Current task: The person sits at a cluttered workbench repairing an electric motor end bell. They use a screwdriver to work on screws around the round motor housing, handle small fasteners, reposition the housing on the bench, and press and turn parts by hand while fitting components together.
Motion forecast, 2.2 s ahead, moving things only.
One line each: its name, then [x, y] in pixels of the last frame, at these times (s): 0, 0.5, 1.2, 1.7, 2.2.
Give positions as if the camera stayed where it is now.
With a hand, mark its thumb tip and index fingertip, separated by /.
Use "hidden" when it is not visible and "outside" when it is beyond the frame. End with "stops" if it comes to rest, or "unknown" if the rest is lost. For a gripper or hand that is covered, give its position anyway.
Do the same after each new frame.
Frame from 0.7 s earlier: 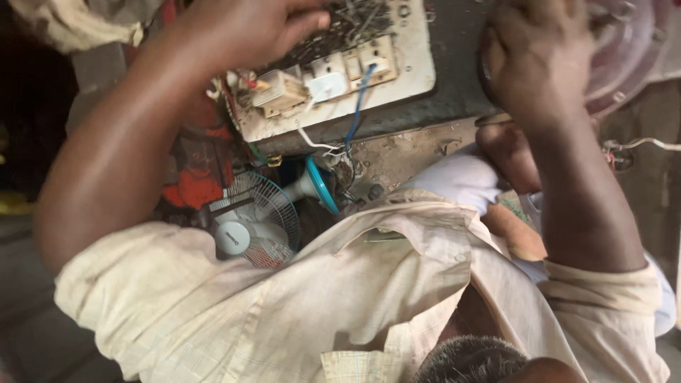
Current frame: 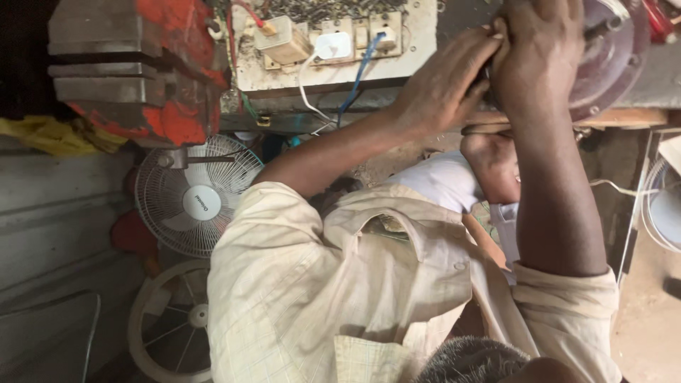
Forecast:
round maroon motor housing: [572, 45] [572, 55] [571, 56] [569, 62] [581, 53]
left hand: [486, 83]/[494, 32] [491, 99]/[494, 42] [499, 123]/[495, 39] [516, 119]/[503, 28] [525, 112]/[515, 21]
right hand: [510, 37]/[510, 25] [521, 55]/[520, 45] [527, 70]/[522, 60] [530, 50]/[532, 46] unknown

